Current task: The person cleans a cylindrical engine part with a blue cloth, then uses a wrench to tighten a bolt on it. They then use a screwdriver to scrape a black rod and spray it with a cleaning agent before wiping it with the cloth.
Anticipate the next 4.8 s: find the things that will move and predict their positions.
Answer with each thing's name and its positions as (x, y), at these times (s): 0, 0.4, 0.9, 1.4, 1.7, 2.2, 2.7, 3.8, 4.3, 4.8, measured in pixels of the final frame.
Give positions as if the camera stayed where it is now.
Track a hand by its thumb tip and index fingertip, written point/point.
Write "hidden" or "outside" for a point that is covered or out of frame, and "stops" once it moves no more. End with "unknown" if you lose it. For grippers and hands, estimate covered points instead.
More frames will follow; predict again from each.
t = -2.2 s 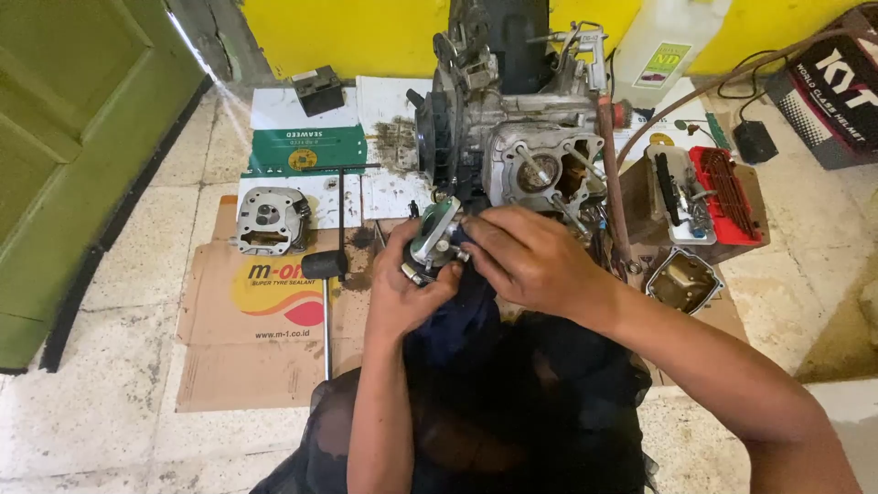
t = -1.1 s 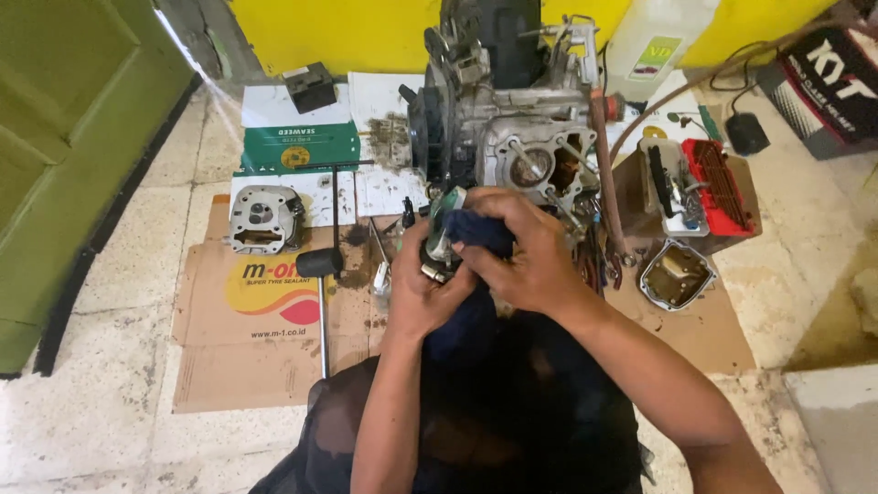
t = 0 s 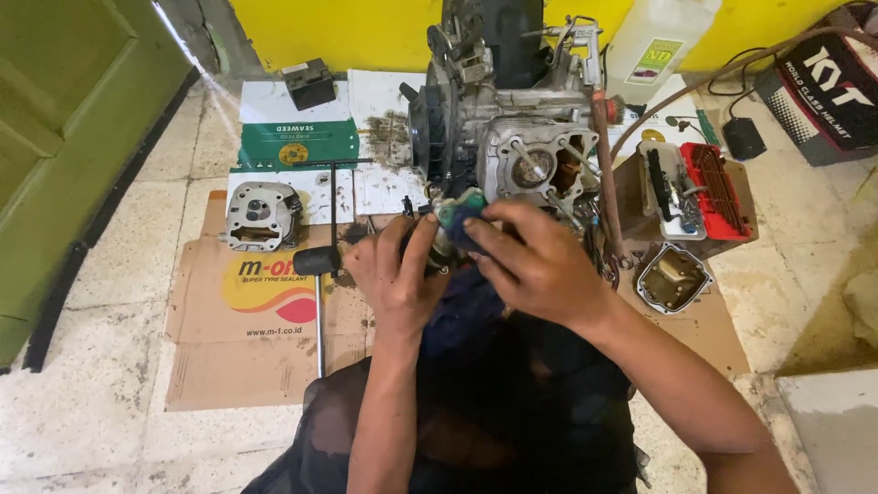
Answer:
metal intake manifold with green gasket and rubber boot: (454, 226) (449, 227) (433, 233) (407, 225) (421, 226) (421, 222) (441, 220) (408, 222) (372, 230) (380, 228)
dark blue cloth: (464, 281) (478, 280) (486, 278) (480, 244) (463, 295) (459, 269) (465, 261) (468, 264) (456, 303) (423, 274)
left hand: (441, 233)/(436, 219) (458, 224)/(410, 205) (467, 243)/(418, 213) (439, 237)/(384, 217) (437, 239)/(403, 214) (439, 230)/(405, 208) (439, 229)/(430, 208) (433, 232)/(383, 207) (328, 229)/(397, 206) (401, 232)/(398, 220)
right hand: (475, 248)/(463, 225) (470, 238)/(460, 217) (485, 223)/(478, 220) (522, 190)/(525, 209) (477, 294)/(509, 290) (455, 259)/(448, 261) (441, 232)/(466, 225) (491, 207)/(483, 226) (464, 329)/(460, 314) (418, 310)/(436, 312)

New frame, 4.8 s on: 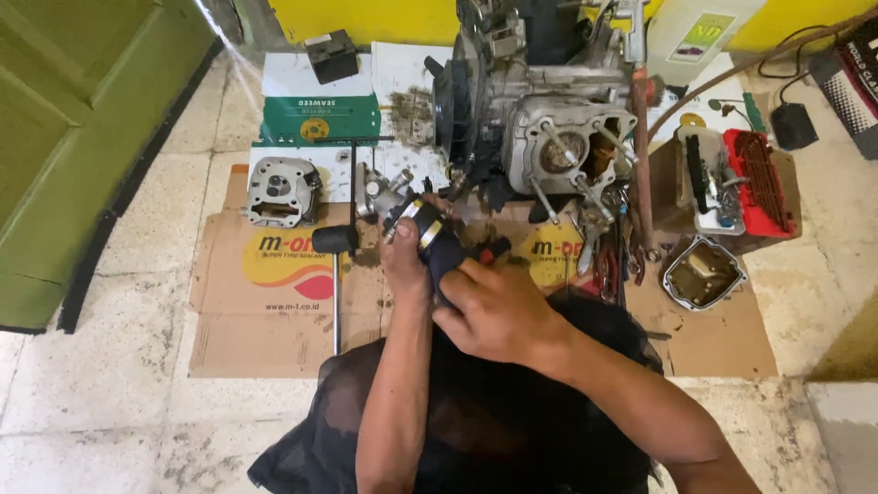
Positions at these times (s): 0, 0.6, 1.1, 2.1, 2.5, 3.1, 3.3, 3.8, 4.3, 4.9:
metal intake manifold with green gasket and rubber boot: (405, 213) (416, 218) (424, 218) (431, 218) (428, 208) (438, 208) (452, 201) (457, 214) (446, 211) (452, 204)
dark blue cloth: (447, 263) (453, 270) (466, 281) (477, 291) (460, 248) (487, 249) (487, 239) (493, 250) (497, 243) (484, 266)
left hand: (426, 218)/(423, 205) (413, 245)/(465, 214) (419, 255)/(467, 218) (454, 230)/(458, 201) (464, 240)/(440, 218) (456, 233)/(430, 195) (452, 249)/(430, 200) (496, 267)/(451, 200) (482, 245)/(446, 199) (482, 248)/(436, 193)
right hand: (440, 299)/(458, 302) (437, 313)/(458, 307) (472, 316)/(473, 328) (505, 298)/(492, 320) (452, 287)/(467, 282) (487, 239)/(492, 266) (450, 250)/(463, 226) (485, 211)/(493, 211) (517, 216)/(511, 220) (472, 259)/(496, 257)

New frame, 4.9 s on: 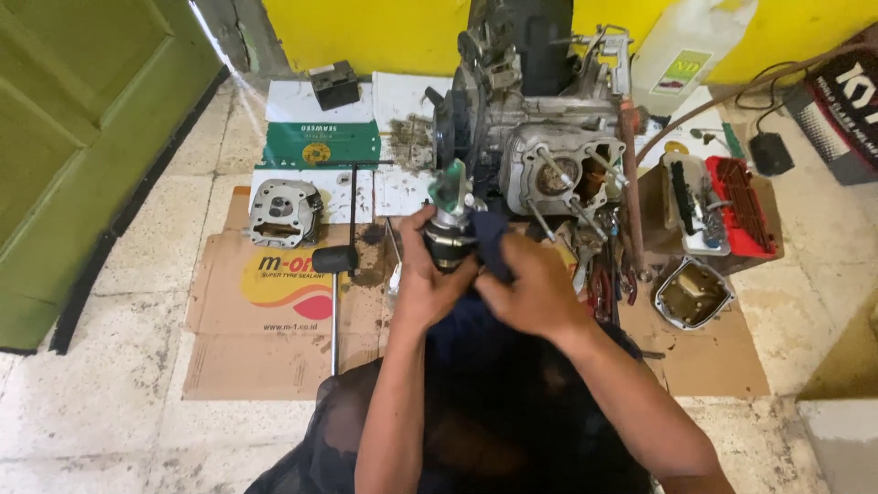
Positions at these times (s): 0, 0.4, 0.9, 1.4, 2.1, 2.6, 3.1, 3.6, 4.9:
metal intake manifold with green gasket and rubber boot: (450, 220) (460, 229) (422, 221) (422, 215) (414, 214) (425, 214) (447, 174) (474, 124) (439, 114)
dark blue cloth: (480, 281) (485, 287) (465, 307) (472, 313) stops
metal air blow gun on a hose: (616, 54) (616, 54) (616, 54) (616, 54) (622, 51) (725, 7) (647, 173) (581, 138) (563, 126)
left hand: (479, 262)/(435, 210) (464, 278)/(448, 223) (456, 239)/(412, 207) (396, 232)/(436, 209) (389, 220)/(422, 208) (413, 220)/(426, 213) (491, 201)/(413, 140) (470, 168)/(458, 90) (416, 141)/(421, 72)
right hand: (471, 273)/(493, 270) (491, 262)/(489, 257) (500, 319)/(507, 305) (716, 117)/(708, 132) (620, 70)/(624, 79) (718, 16)/(706, 20) (660, 165)/(616, 146) (580, 137)/(558, 123) (564, 119)/(539, 117)

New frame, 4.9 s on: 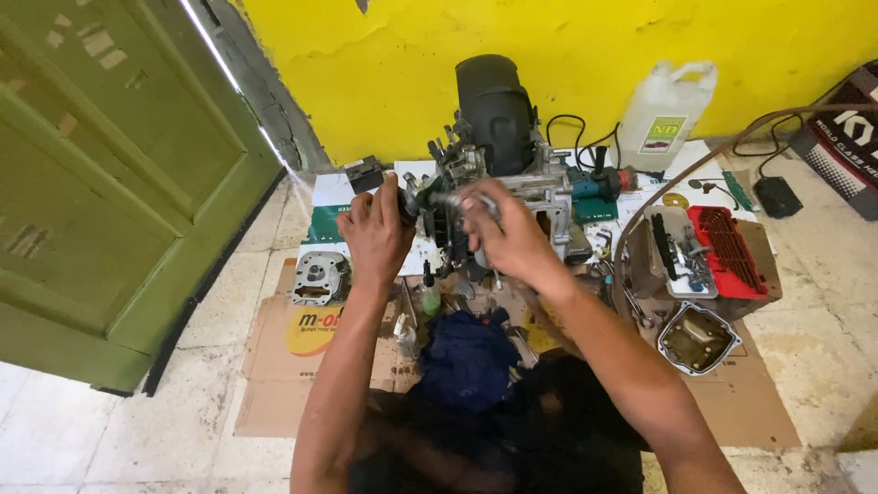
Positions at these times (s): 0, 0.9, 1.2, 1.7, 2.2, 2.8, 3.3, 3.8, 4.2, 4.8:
metal intake manifold with green gasket and rubber boot: (410, 202) (413, 196) (416, 196) (399, 194) (399, 206) (405, 203) (390, 206) (378, 218) (381, 229) (389, 238)
metal air blow gun on a hose: (475, 209) (470, 183) (470, 181) (469, 191) (455, 201) (446, 202) (451, 214) (453, 210) (450, 212) (441, 217)
left hand: (399, 221)/(390, 177) (391, 192)/(398, 189) (393, 196)/(400, 193) (399, 218)/(378, 186) (377, 187)/(407, 193) (377, 187)/(419, 192) (361, 194)/(403, 197) (351, 213)/(404, 204) (365, 246)/(405, 226) (381, 257)/(397, 223)
right hand: (476, 204)/(462, 203) (469, 173)/(454, 172) (464, 173)/(453, 172) (464, 184)/(451, 183) (450, 198)/(439, 197) (438, 208)/(430, 199) (445, 219)/(438, 214) (456, 207)/(444, 208) (447, 213)/(435, 215) (437, 217)/(427, 219)

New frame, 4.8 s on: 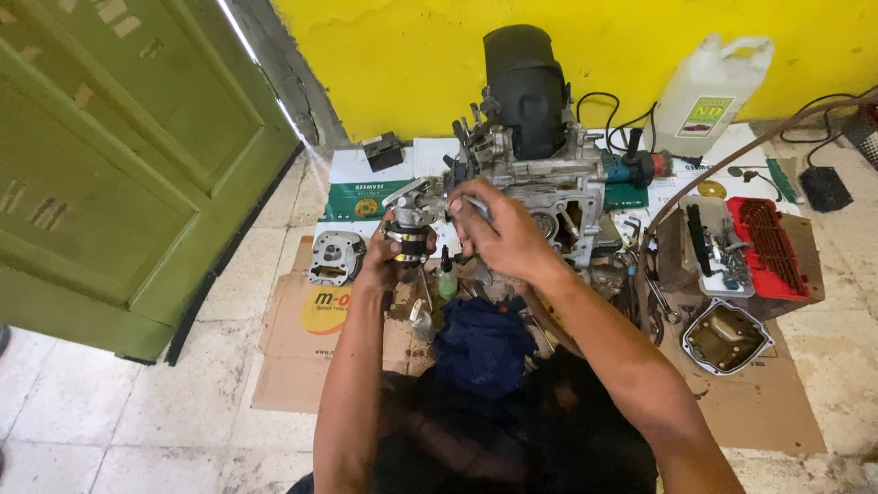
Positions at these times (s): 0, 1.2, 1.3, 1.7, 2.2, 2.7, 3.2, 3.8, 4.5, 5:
metal intake manifold with green gasket and rubber boot: (409, 224) (398, 216) (390, 211) (392, 204) (402, 206) (408, 204) (396, 207) (380, 236) (379, 270) (407, 259)
metal air blow gun on a hose: (466, 206) (467, 212) (462, 219) (457, 225) (445, 221) (441, 218) (445, 225) (447, 216) (639, 76) (580, 105)
left hand: (400, 244)/(418, 208) (371, 231)/(410, 208) (363, 222)/(405, 203) (372, 202)/(404, 196) (384, 190)/(411, 189) (385, 193)/(418, 191) (370, 189)/(405, 196) (359, 219)/(414, 193) (364, 255)/(407, 236) (395, 243)/(419, 237)
right hand: (462, 206)/(450, 207) (463, 218)/(455, 215) (456, 225)/(445, 224) (452, 229)/(441, 228) (436, 225)/(432, 219) (430, 223)/(424, 214) (431, 230)/(428, 220) (442, 218)/(430, 216) (637, 35)/(647, 55) (572, 94)/(582, 87)

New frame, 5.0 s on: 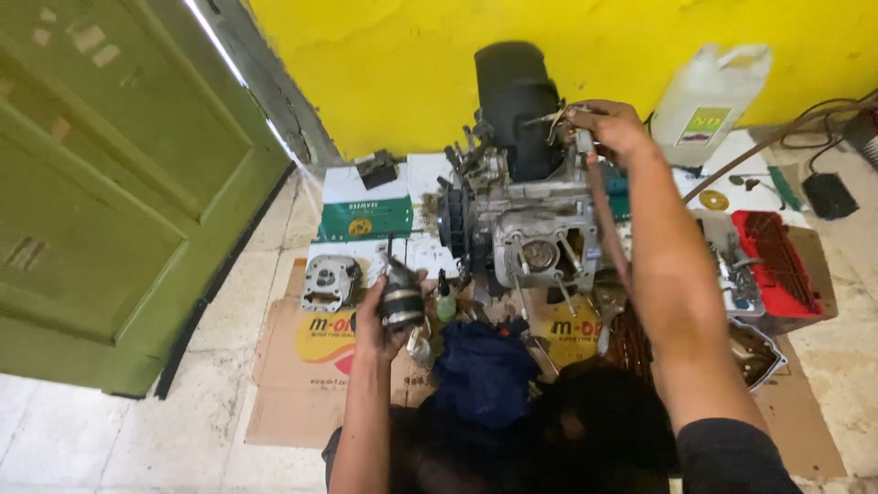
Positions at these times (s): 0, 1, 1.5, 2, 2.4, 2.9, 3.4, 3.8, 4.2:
metal intake manifold with green gasket and rubber boot: (399, 294) (410, 291) (412, 304) (408, 316) (428, 337) (432, 358) (423, 351) (424, 346) (409, 355)
screwdriver with green and black handle: (546, 358) (546, 358) (546, 358) (539, 351) (493, 365) (426, 449) (429, 430) (408, 403) (384, 402)
left hand: (385, 278)/(412, 269) (397, 285)/(418, 263) (404, 303)/(414, 279) (408, 305)/(400, 281) (420, 332)/(418, 284) (436, 382)/(436, 315) (432, 373)/(432, 318) (430, 361)/(428, 307) (404, 362)/(392, 295)
right hand: (567, 117)/(578, 107) (590, 208)/(595, 238) (557, 362)/(563, 355) (549, 351)/(551, 336) (528, 350)/(518, 340) (502, 358)/(497, 340) (455, 363)/(474, 328) (448, 350)/(465, 329) (501, 373)/(502, 369)

